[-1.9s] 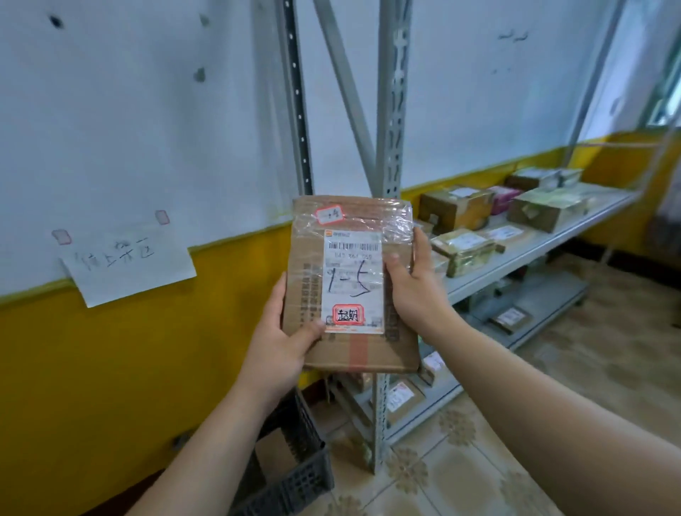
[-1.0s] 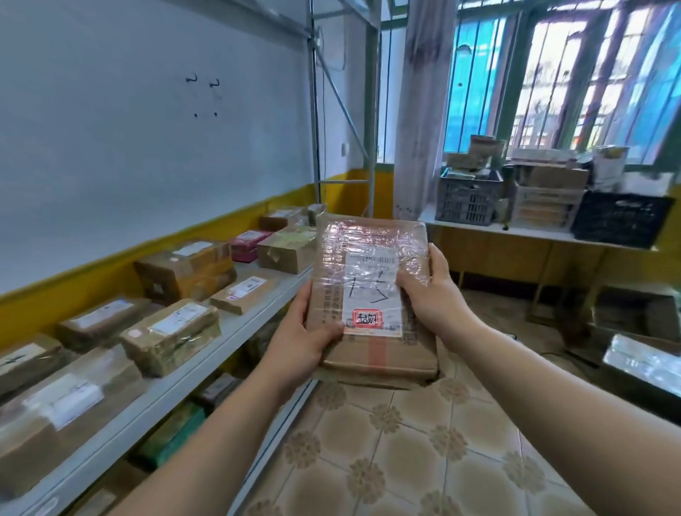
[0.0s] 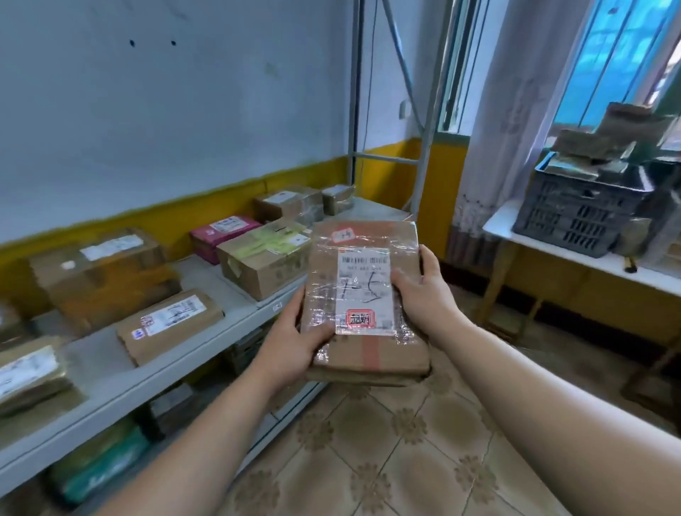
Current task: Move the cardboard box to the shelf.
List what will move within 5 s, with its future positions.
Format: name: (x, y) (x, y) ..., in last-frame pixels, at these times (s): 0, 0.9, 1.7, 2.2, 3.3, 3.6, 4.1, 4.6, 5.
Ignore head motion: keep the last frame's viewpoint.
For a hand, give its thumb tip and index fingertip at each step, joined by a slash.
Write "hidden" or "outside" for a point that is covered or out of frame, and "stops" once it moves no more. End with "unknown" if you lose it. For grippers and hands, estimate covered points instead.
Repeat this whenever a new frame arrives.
large taped cardboard box marked 1-5: (365, 300) (313, 298) (374, 298) (392, 239) (375, 201) (375, 203) (372, 210) stops
left hand: (340, 319)/(311, 274) (313, 309)/(282, 291) (390, 298)/(362, 285) (393, 231)/(374, 218) (365, 184)/(356, 183) (367, 187)/(359, 190) (373, 198)/(357, 193) (378, 197)/(359, 192) (369, 192)/(352, 187)
right hand: (394, 266)/(419, 240) (327, 263)/(332, 245) (387, 262)/(384, 253) (410, 207)/(414, 202) (395, 169)/(398, 166) (392, 178)/(391, 170) (388, 186)/(384, 182) (379, 189)/(373, 185) (364, 181)/(361, 179)

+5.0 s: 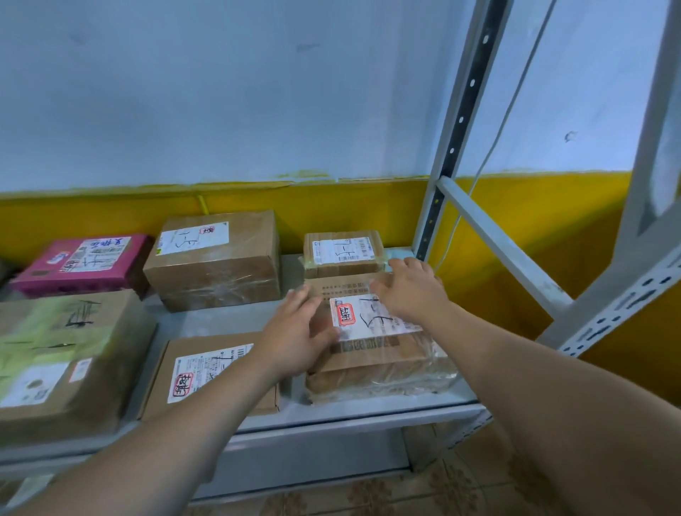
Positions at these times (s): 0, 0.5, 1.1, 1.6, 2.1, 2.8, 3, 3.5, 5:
large taped cardboard box marked 1-5: (375, 333) (377, 335) (376, 336) (382, 335) (377, 327) (395, 316) (395, 316) (395, 316) hidden
left hand: (341, 324)/(323, 283) (348, 313)/(322, 272) (351, 312)/(321, 271) (347, 314)/(322, 274) (349, 341)/(316, 295) (68, 400)/(27, 358) (69, 396)/(62, 362) outside unknown
right hand: (371, 277)/(393, 259) (340, 257)/(350, 234) (342, 243)/(347, 228) (378, 263)/(394, 260) (384, 302)/(411, 275) (251, 347)/(271, 307) (248, 349)/(269, 311) (31, 373)/(81, 324) unknown

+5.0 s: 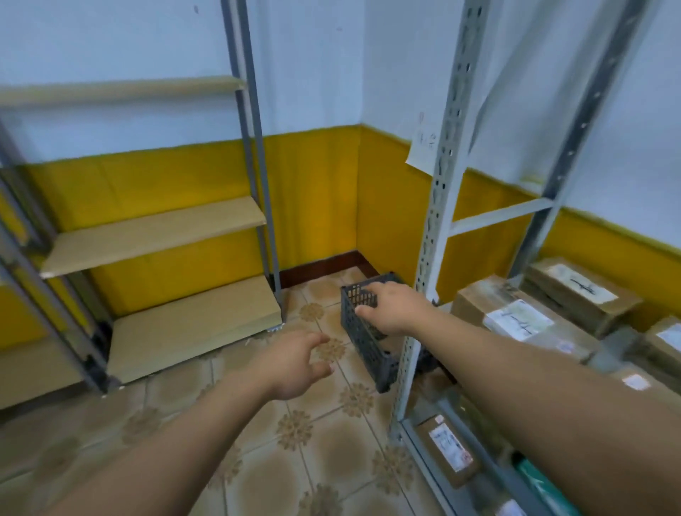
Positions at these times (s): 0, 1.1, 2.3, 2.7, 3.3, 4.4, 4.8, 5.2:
flat cardboard mailer box marked 1-4: hidden (394, 339) (394, 339) (390, 337) (391, 322) (392, 322) (391, 320) (384, 320)
left hand: (336, 362)/(329, 331) (334, 241)/(339, 244) (380, 337)/(383, 335) (381, 335)/(383, 338) (384, 329)/(394, 325) (386, 320)/(397, 317) (388, 313)/(386, 311) (384, 313)/(390, 311)
right hand: (353, 304)/(363, 278) (375, 253)/(387, 258) (405, 342)/(421, 351) (397, 338)/(407, 351) (402, 316)/(406, 329) (414, 321)/(428, 329) (406, 325)/(408, 331) (396, 324)/(413, 326)

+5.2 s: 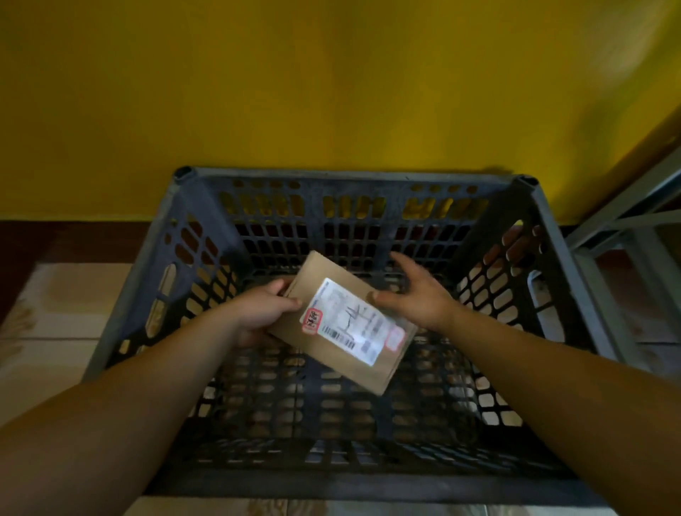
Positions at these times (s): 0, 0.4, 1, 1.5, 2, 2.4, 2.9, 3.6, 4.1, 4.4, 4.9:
flat cardboard mailer box marked 1-4: (343, 322) (354, 300) (392, 244) hidden hidden hidden hidden hidden hidden hidden hidden
left hand: (303, 302)/(303, 280) (323, 292)/(310, 279) (356, 259)/(330, 235) unknown
right hand: (368, 294)/(389, 252) (368, 284)/(375, 250) (428, 204)/(456, 163) unknown

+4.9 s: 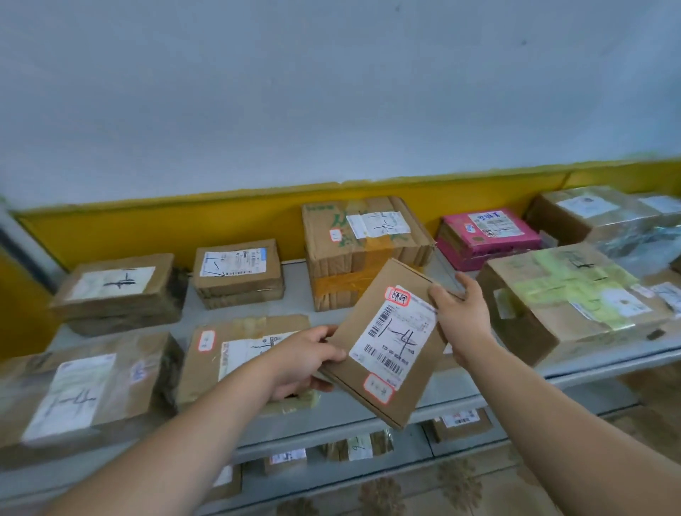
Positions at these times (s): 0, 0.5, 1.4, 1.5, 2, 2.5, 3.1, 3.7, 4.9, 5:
flat cardboard mailer box marked 1-4: (390, 340) (392, 326) (413, 331) (413, 330) (390, 294) (249, 270) (151, 257) (153, 250) (179, 250) (199, 254)
worn cardboard box marked 1-7: (238, 272) (238, 272) (238, 272) (238, 272) (238, 272) (238, 272) (238, 272) (237, 270) (284, 285) (306, 291)
left hand: (343, 353)/(351, 336) (353, 347)/(335, 332) (389, 347)/(374, 313) (389, 346)/(374, 311) (357, 305)/(326, 279) (206, 282)/(185, 272) (95, 266)/(85, 259) (96, 259)/(92, 259) (132, 260)/(123, 262) (156, 265)/(145, 265)
right hand: (431, 284)/(452, 274) (440, 283)/(441, 286) (450, 320)/(462, 318) (450, 319)/(461, 317) (428, 282)/(440, 265) (296, 262)/(310, 239) (231, 248)/(257, 244) (254, 262)/(274, 261) (326, 273)/(345, 264) (347, 282)/(364, 273)

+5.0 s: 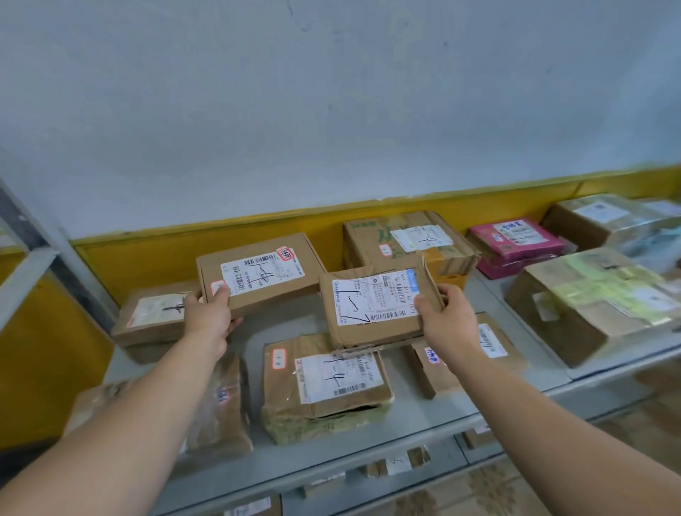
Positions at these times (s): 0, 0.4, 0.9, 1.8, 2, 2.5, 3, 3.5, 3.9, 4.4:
flat cardboard mailer box marked 1-4: (262, 273) (288, 301) (294, 301) (300, 307) (300, 307) (300, 307) hidden hidden hidden hidden
worn cardboard box marked 1-7: (380, 303) (425, 320) (429, 330) (436, 297) (456, 293) (624, 408) outside outside outside (589, 407)
left hand: (225, 286)/(210, 286) (256, 303)/(237, 298) (281, 325)/(268, 301) (402, 275)/(395, 271) (404, 291)/(403, 282) (573, 433)/(550, 398) outside outside outside/(657, 395) (577, 411)/(575, 406)
right hand: (420, 293)/(430, 284) (466, 314)/(471, 312) (466, 321)/(474, 317) (478, 279)/(483, 268) (503, 276)/(523, 257) (647, 400)/(645, 385) outside outside outside (601, 406)/(596, 406)

